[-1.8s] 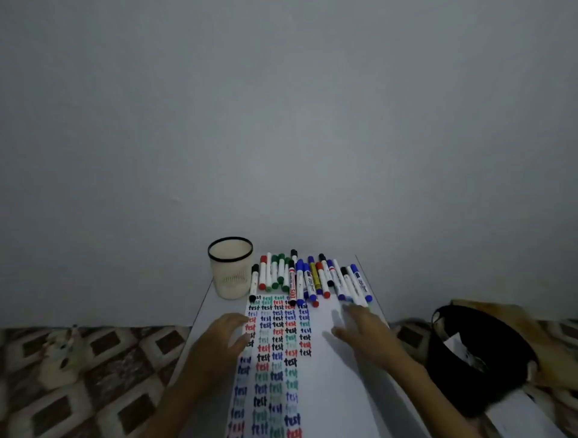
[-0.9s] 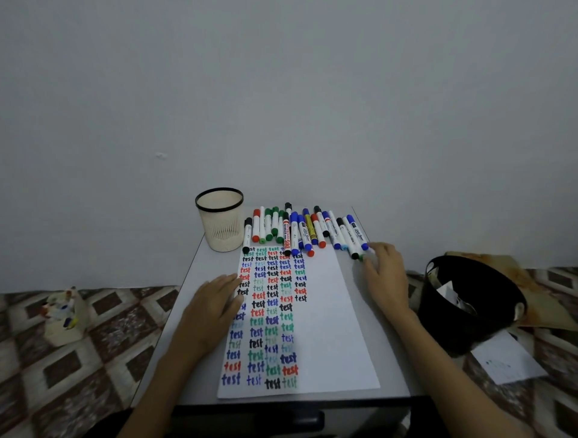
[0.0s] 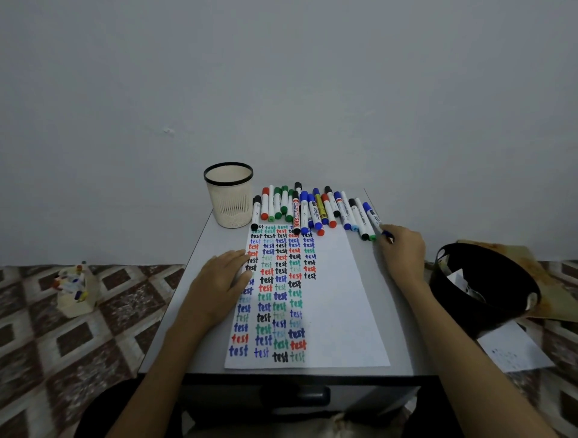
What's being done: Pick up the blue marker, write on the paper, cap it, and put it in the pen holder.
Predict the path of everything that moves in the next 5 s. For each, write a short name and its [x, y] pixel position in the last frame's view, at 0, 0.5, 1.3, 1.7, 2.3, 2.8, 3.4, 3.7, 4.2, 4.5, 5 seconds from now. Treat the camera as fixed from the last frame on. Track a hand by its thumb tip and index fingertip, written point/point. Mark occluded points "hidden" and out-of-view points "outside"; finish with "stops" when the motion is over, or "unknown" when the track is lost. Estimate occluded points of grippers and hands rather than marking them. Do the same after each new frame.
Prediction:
blue-capped white marker: [374, 219] [324, 237] [318, 232] [347, 253] [335, 255] [335, 254] [335, 254] [336, 256] [339, 254] [342, 252] [352, 246]
left hand: [249, 272]/[247, 251] [284, 256]/[278, 227] [307, 249]/[318, 243] [264, 280]/[268, 265] [265, 280]/[267, 264] [265, 279]/[266, 265] [264, 280]/[266, 266] [264, 281]/[267, 266] [265, 281]/[266, 265] [264, 280]/[266, 265] [259, 278]/[257, 258]
right hand: [388, 233]/[384, 231] [360, 236]/[358, 222] [308, 236]/[303, 236] [321, 253]/[328, 247] [309, 266]/[323, 261] [309, 266]/[321, 261] [307, 265]/[322, 262] [308, 267]/[321, 263] [313, 265]/[324, 261] [317, 261]/[327, 260] [320, 240]/[337, 247]

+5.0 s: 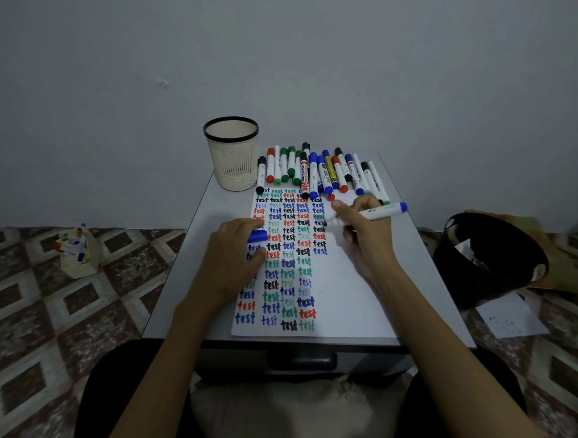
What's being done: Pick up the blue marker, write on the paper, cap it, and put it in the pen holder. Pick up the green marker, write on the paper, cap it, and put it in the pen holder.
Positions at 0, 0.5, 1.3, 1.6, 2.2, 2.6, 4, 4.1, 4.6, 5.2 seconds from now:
blue-capped white marker: [368, 214] [323, 223] [290, 238] [287, 236] [280, 97] [235, 124] [226, 144] stops
white marker with green ends: [378, 182] [378, 182] [378, 182] [378, 182] [378, 182] [378, 182] [380, 184] [390, 178] [301, 234] [311, 239]
left hand: [265, 246]/[263, 226] [260, 232]/[265, 222] [260, 236]/[264, 230] [262, 234]/[266, 227] [248, 238]/[235, 215] [248, 235]/[236, 214] [249, 238]/[250, 221] [249, 239]/[250, 222] [277, 243]/[284, 229] [284, 251]/[291, 241]
right hand: [332, 207]/[350, 215] [319, 225]/[319, 218] [293, 239]/[289, 234] [287, 238]/[287, 225] [279, 109]/[298, 64] [241, 121]/[237, 97] [387, 195]/[388, 191] [396, 182]/[398, 174] [299, 233]/[297, 229] [294, 244]/[296, 237]

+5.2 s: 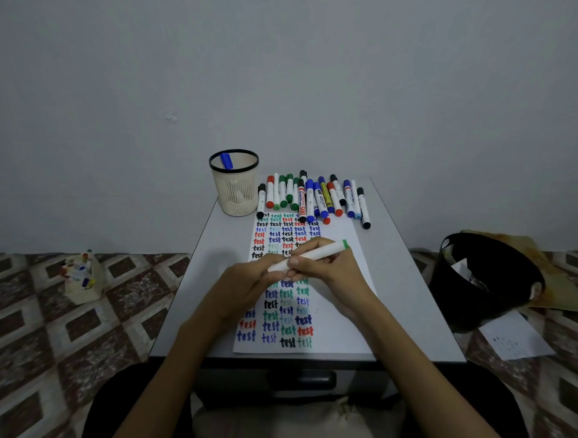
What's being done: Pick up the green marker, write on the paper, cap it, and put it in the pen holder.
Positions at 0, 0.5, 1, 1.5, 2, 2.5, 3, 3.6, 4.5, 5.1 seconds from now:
white marker with green ends: [307, 257] [362, 248] [355, 242] [352, 244] [352, 244] [354, 243] [361, 241] [349, 245] [295, 255] [290, 259]
left hand: [282, 269]/[290, 259] [267, 270]/[267, 245] [267, 269]/[268, 261] [267, 270]/[270, 261] [266, 270]/[271, 261] [267, 270]/[270, 261] [268, 270]/[269, 261] [264, 263]/[270, 250] [260, 269]/[260, 251] [261, 267]/[262, 253]
right hand: [292, 262]/[293, 256] [321, 248]/[329, 242] [315, 261]/[331, 258] [315, 261]/[326, 260] [316, 262]/[329, 260] [320, 263]/[331, 259] [324, 259]/[333, 256] [322, 242]/[323, 236] [312, 258]/[315, 249] [304, 262]/[301, 256]

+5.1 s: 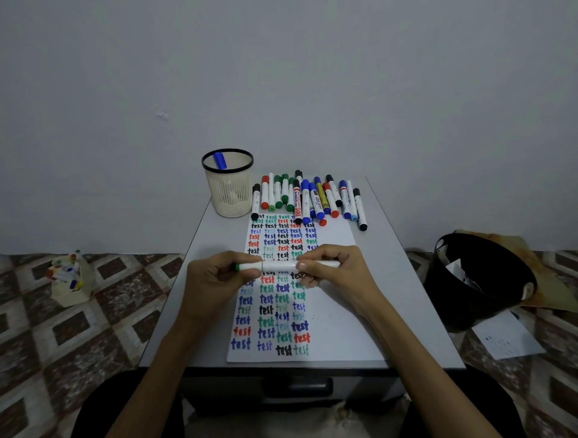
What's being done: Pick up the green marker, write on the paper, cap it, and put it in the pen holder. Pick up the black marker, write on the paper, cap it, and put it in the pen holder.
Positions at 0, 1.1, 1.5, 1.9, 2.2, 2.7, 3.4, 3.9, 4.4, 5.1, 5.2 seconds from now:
white marker with green ends: [287, 266] [234, 121] [237, 154] [225, 162] stops
black-capped white marker: [360, 209] [360, 209] [360, 209] [360, 208] [361, 208] [324, 224] [295, 254] [293, 258] [352, 255] [350, 262] [346, 264]
left hand: [257, 271]/[258, 257] [255, 265]/[249, 243] [255, 265]/[250, 244] [256, 266]/[249, 244] [257, 266]/[248, 245] [266, 263]/[258, 237] [273, 271]/[281, 265] [274, 272]/[282, 261] [267, 274]/[270, 263] [266, 281]/[270, 267] [266, 281]/[269, 267]
right hand: [300, 266]/[297, 260] [237, 133]/[245, 85] [242, 153]/[241, 134] [340, 187]/[343, 175] [362, 215]/[368, 215] [337, 209]/[332, 212] [280, 260]/[279, 257] [281, 264]/[281, 257] [307, 257]/[321, 255] [312, 278]/[328, 275] [311, 279]/[326, 277]

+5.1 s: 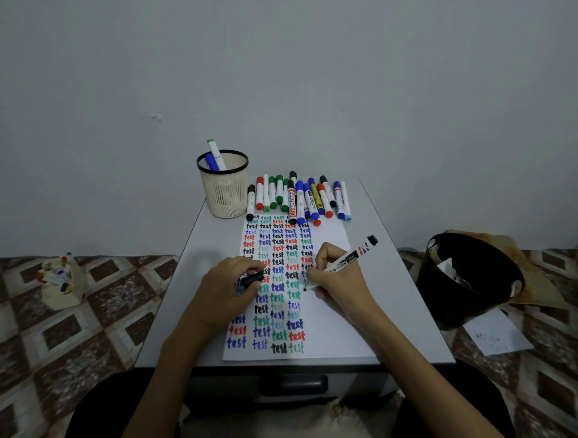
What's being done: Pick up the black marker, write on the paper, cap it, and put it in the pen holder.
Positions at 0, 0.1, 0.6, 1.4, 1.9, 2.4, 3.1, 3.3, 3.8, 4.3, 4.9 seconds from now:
black-capped white marker: [343, 261] [340, 263] [339, 261] [344, 260] [351, 258] [356, 258] [301, 271] [297, 267] [289, 275] [284, 269] [249, 117]
left hand: [261, 280]/[265, 266] [261, 280]/[264, 266] [260, 282]/[263, 267] [261, 282]/[263, 268] [261, 281]/[263, 268] [265, 274]/[265, 260] [263, 276]/[268, 260] [262, 274]/[265, 260] [261, 270]/[263, 261] [263, 271]/[265, 255] [248, 264]/[244, 241]
right hand: [307, 277]/[322, 274] [306, 278]/[320, 276] [307, 279]/[317, 275] [312, 275]/[326, 275] [317, 272]/[328, 274] [317, 254]/[333, 257] [303, 269]/[300, 265] [307, 268]/[307, 261] [295, 274]/[290, 266] [287, 269]/[287, 258] [248, 124]/[266, 76]

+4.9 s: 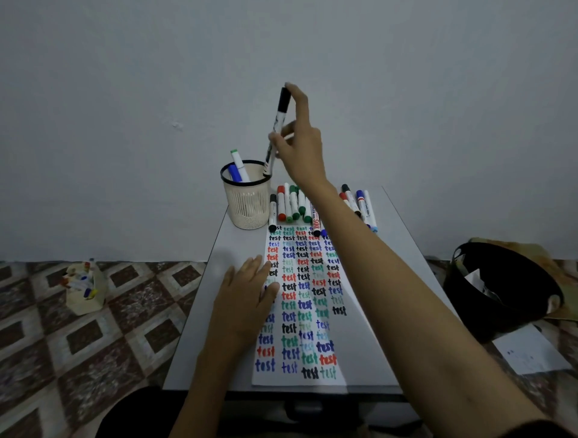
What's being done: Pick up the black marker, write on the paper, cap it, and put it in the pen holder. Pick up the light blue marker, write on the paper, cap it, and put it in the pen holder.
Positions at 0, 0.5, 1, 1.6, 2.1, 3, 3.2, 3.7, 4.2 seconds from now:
black-capped white marker: [277, 129] [264, 176] stops
white marker with light blue ends: [371, 211] [371, 211] [374, 208] [329, 258] [320, 279] [392, 289] [392, 285] [385, 289] [386, 288]
left hand: [275, 281]/[268, 254] [276, 281]/[268, 255] [276, 280]/[268, 255] [295, 286]/[287, 249] [299, 292]/[306, 279] [298, 302]/[297, 283] [299, 305]/[297, 288] stops
right hand: [275, 136]/[294, 87] [288, 161]/[280, 138] [376, 216]/[372, 213] [362, 236]/[345, 241] [299, 280]/[298, 279] [339, 287]/[352, 282] [340, 293]/[359, 294] [339, 298]/[356, 298] [344, 303]/[357, 301]

